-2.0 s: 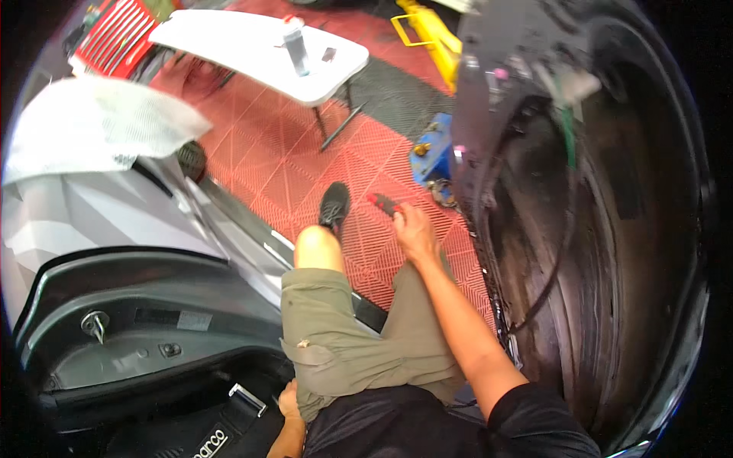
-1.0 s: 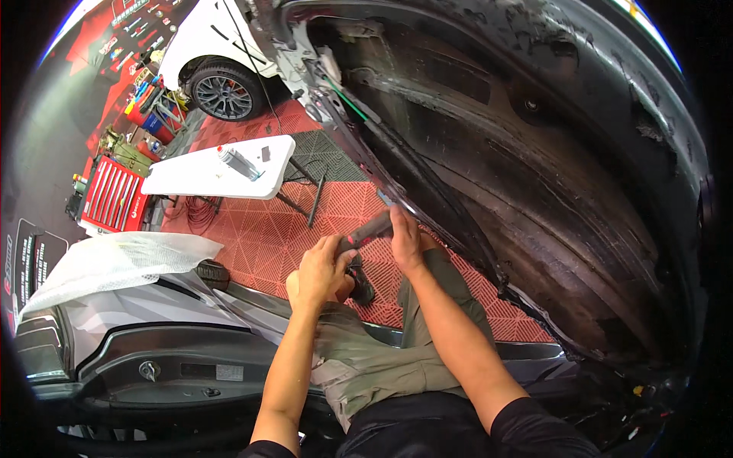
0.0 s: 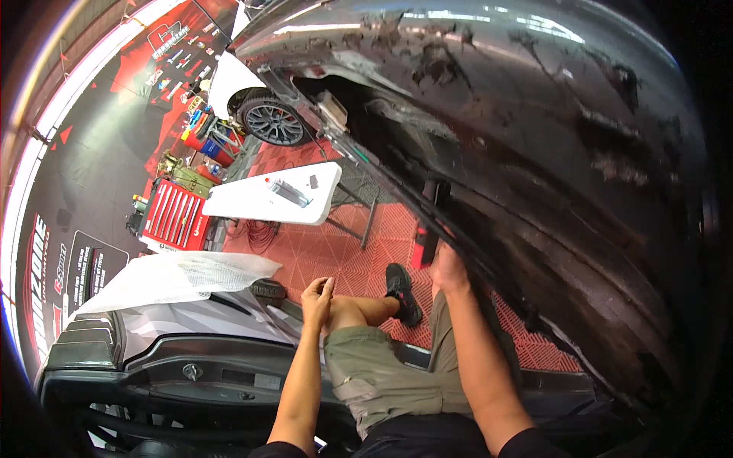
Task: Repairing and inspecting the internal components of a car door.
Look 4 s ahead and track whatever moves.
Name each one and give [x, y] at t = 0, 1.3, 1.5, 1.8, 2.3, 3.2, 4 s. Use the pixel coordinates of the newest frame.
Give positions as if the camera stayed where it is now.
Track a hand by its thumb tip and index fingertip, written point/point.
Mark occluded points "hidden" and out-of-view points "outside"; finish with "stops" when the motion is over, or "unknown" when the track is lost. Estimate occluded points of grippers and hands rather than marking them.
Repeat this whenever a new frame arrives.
black and red work light: [429, 223] [425, 222] [403, 231] [379, 233] [362, 226] [344, 251] [328, 255]
left hand: [334, 278]/[332, 278] [361, 284]/[355, 276] [397, 281]/[386, 244] [393, 249]/[390, 232] [371, 226]/[371, 228] [352, 243]/[355, 247] [334, 247]/[338, 249]
right hand: [439, 219]/[423, 215] [435, 220]/[419, 210] [409, 232]/[408, 214] [383, 240]/[383, 224] [316, 201]/[312, 185] [283, 200]/[300, 165] [290, 177]/[297, 163]

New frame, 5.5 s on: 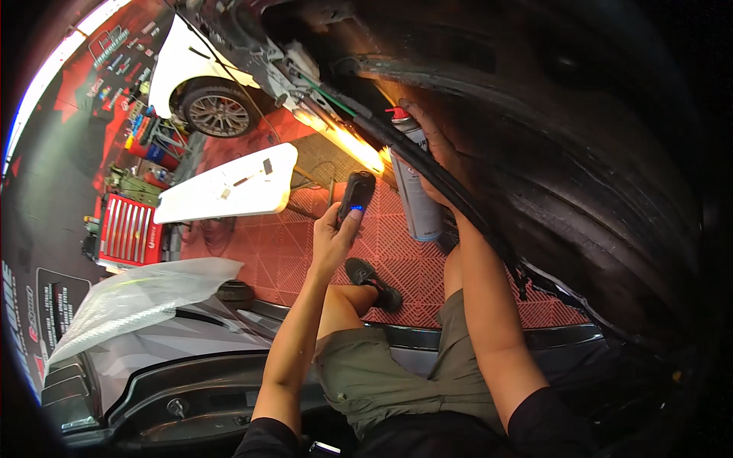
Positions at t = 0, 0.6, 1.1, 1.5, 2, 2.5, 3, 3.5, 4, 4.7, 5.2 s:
black and red work light: [355, 206] [357, 181] [331, 197] [224, 264] [277, 238] outside [387, 186] [415, 159] [397, 146] [397, 113] [389, 118]
spray can with red nozzle: [416, 177] [395, 184] [396, 183] [400, 183] [413, 196] [428, 200] [426, 193] [420, 191] [392, 200] [351, 213] [415, 211]
left hand: [355, 210]/[356, 212] [363, 195]/[339, 197] [334, 213]/[308, 219] [269, 279]/[267, 249] [384, 363]/[414, 305] [494, 395]/[537, 372] [406, 216]/[392, 187] [422, 193]/[398, 142] [402, 170]/[390, 131] [386, 153]/[374, 106] [380, 141]/[380, 121]
right hand: [397, 152]/[408, 105] [405, 149]/[421, 125] [399, 153]/[418, 125] [391, 155]/[412, 125] [403, 173]/[421, 137] [418, 176]/[452, 138] [433, 157]/[457, 133] [433, 153]/[455, 131] [353, 207]/[358, 168] [347, 229]/[339, 192] [398, 190]/[414, 142]

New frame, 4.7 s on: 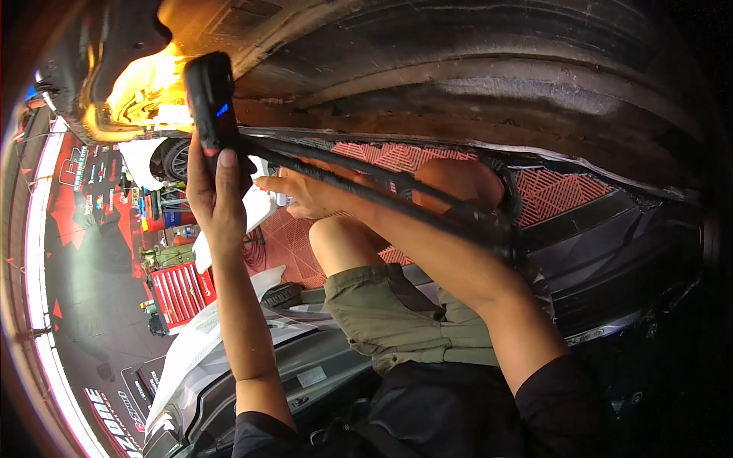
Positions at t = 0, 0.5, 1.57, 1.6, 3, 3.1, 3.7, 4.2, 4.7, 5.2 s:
black and red work light: [220, 120] [208, 133] [264, 134] [264, 133] [171, 135] [168, 139] [173, 144] [170, 151] stops
spray can with red nozzle: [283, 192] [330, 161] [302, 153] [301, 152] [276, 142] stops
left hand: [224, 154]/[208, 126] [203, 157]/[212, 136] [283, 157]/[245, 135] [283, 157]/[244, 134] [159, 144]/[170, 150] [158, 147]/[170, 152] [161, 154]/[174, 157] [157, 162]/[171, 166] [154, 167]/[167, 169] [157, 168]/[169, 169]
right hand: [286, 207]/[256, 185] [297, 155]/[283, 112] [278, 145]/[274, 98] [275, 146]/[271, 98] [234, 139]/[239, 94] [233, 141]/[240, 96] [233, 145]/[236, 97] [237, 142]/[233, 94] [237, 143]/[229, 92] [244, 142]/[234, 100]

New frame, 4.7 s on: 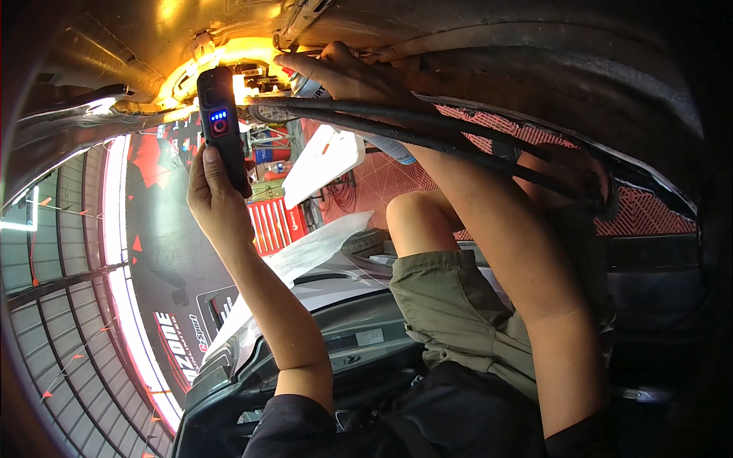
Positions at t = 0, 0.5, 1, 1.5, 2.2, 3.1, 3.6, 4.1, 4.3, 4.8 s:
left hand: [208, 145]/[227, 141] [211, 148]/[229, 142] [210, 150]/[232, 145] [203, 153]/[227, 150] [199, 151]/[218, 144] [199, 158]/[216, 144] stops
right hand: [302, 111]/[284, 56] [312, 107]/[295, 63] [315, 105]/[295, 57] [305, 105]/[286, 53] [286, 112]/[288, 55] [301, 117]/[296, 62] [295, 117]/[288, 63] [304, 114]/[298, 65] [300, 118]/[294, 68] [308, 115]/[298, 71]

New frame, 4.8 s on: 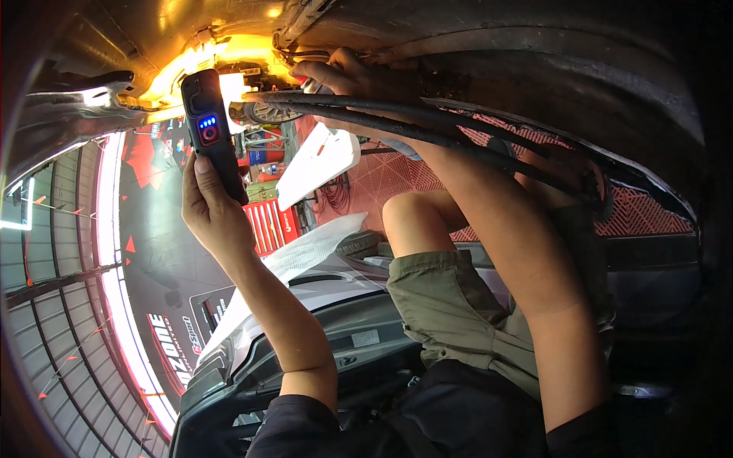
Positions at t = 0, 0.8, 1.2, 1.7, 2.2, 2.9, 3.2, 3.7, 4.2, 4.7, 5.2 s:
spray can with red nozzle: [354, 114] [348, 120] [337, 117] [344, 113] [339, 116] [340, 116] [359, 120] [357, 122] [358, 112] stops
left hand: [197, 155]/[212, 142] [197, 153]/[210, 139] [193, 154]/[208, 139] [194, 158]/[204, 144] [201, 160]/[208, 146] [206, 161]/[213, 145] [203, 162]/[208, 145] [201, 164]/[205, 147] [202, 162]/[209, 146] [206, 166]/[213, 152] [209, 159]/[217, 144]
right hand: [309, 114]/[300, 70] [308, 121]/[290, 72] [289, 118]/[276, 75] [303, 110]/[283, 68] [298, 108]/[273, 74] [302, 118]/[277, 84] [307, 118]/[311, 65] [311, 118]/[306, 61] [310, 103]/[304, 53] [314, 107]/[306, 60] [311, 109]/[300, 61]

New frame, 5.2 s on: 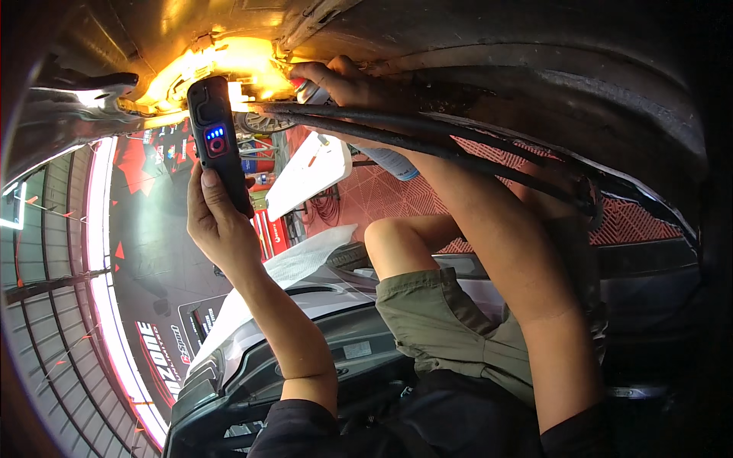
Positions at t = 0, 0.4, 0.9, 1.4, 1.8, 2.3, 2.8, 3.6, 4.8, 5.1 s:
black and red work light: [219, 147] [213, 146] [211, 151] [222, 168] [298, 182] [370, 183] [426, 186] [423, 176] [431, 175] [440, 162]
spray can with red nozzle: [353, 128] [352, 125] [354, 124] [374, 119] [375, 157] [369, 161] [314, 161] [307, 168] stops
small black stick-shaped piece: hidden hidden hidden hidden hidden hidden [298, 175] hidden [345, 164] [360, 171]
left hand: [205, 168]/[213, 153] [198, 170]/[206, 155] [197, 175]/[206, 161] [212, 192]/[214, 176] [296, 191]/[308, 182] [407, 163]/[410, 168] [420, 190]/[428, 192] [417, 183]/[424, 184] [414, 195]/[413, 200] [424, 178]/[425, 183]
right hand: [308, 120]/[300, 72] [308, 119]/[301, 70] [310, 119]/[302, 69] [335, 113]/[321, 64] [369, 170]/[348, 130] [366, 175]/[343, 146] [313, 174]/[296, 154] [345, 146]/[336, 145] [349, 167]/[342, 162] [366, 173]/[358, 168]

